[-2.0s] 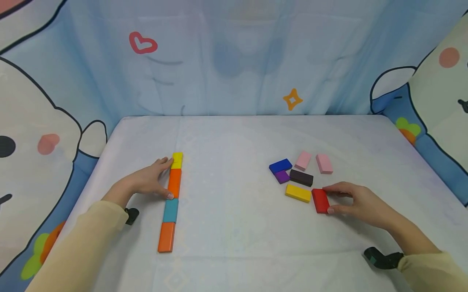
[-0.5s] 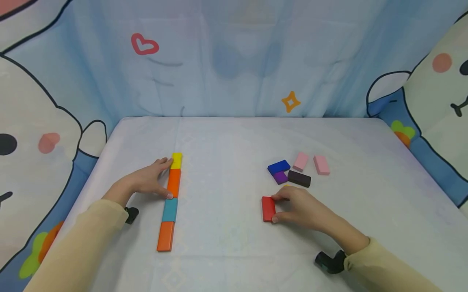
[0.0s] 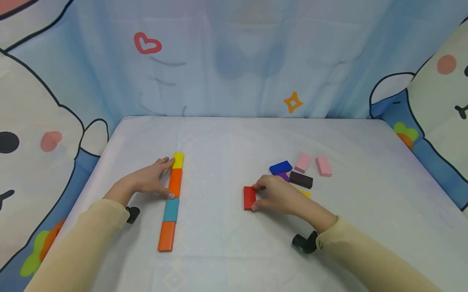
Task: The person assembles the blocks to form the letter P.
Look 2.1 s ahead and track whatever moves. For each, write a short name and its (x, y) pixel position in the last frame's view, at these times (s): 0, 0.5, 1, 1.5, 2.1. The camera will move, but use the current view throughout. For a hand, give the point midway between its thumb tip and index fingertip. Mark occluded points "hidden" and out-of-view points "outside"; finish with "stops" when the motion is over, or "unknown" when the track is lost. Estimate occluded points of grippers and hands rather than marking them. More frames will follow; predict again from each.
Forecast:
red block: (249, 198) (231, 188) (223, 180) (221, 179) hidden
right hand: (265, 197) (247, 186) (239, 179) (237, 177) unknown

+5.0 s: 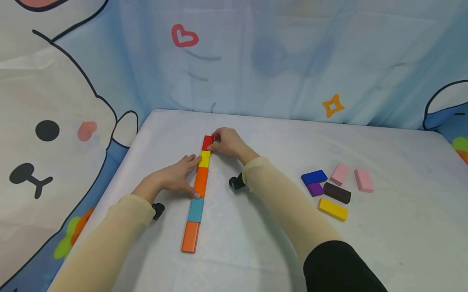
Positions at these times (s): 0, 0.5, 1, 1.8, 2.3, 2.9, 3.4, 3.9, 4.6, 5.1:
right hand: (224, 142) (224, 143) (223, 144) (224, 144) (224, 144) (224, 145) (224, 144) (235, 152) (305, 164) (332, 174)

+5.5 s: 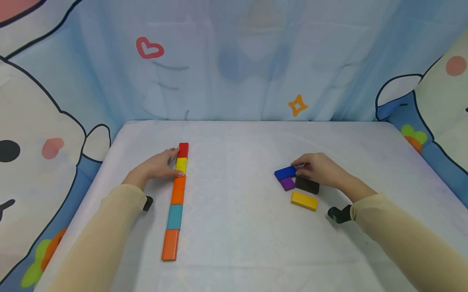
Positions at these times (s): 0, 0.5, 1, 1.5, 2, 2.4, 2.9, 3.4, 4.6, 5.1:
dark blue block: (286, 173) (279, 170) (257, 164) (233, 159) (216, 154) (204, 151) (198, 149) stops
right hand: (305, 169) (299, 166) (277, 160) (254, 157) (237, 153) (226, 150) (220, 147) stops

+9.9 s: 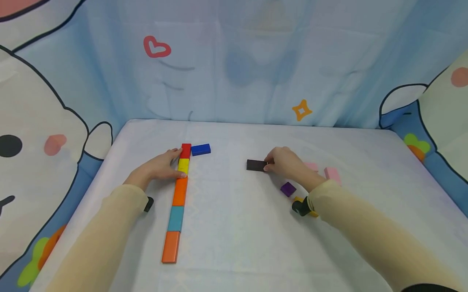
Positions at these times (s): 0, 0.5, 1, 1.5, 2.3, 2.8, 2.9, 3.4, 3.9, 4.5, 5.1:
dark brown block: (257, 165) (237, 158) (226, 152) (223, 150) stops
right hand: (277, 165) (258, 157) (248, 152) (243, 150) (242, 149) (241, 149) (241, 149) (241, 149) (241, 149) (244, 150) (262, 158)

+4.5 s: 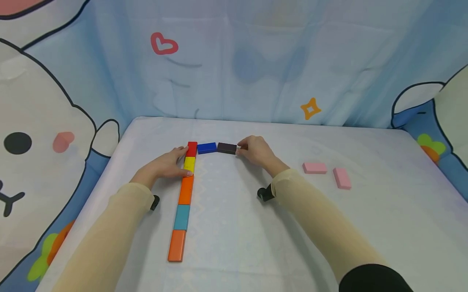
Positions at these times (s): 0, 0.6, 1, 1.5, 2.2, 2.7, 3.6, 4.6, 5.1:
long yellow block: hidden (316, 209) (316, 209) (316, 209) (316, 209) (316, 209) (316, 209) (316, 217) (305, 218)
right hand: (251, 149) (269, 157) (289, 165) (310, 178) (311, 186) (310, 186) (318, 191) (325, 210) (315, 213)

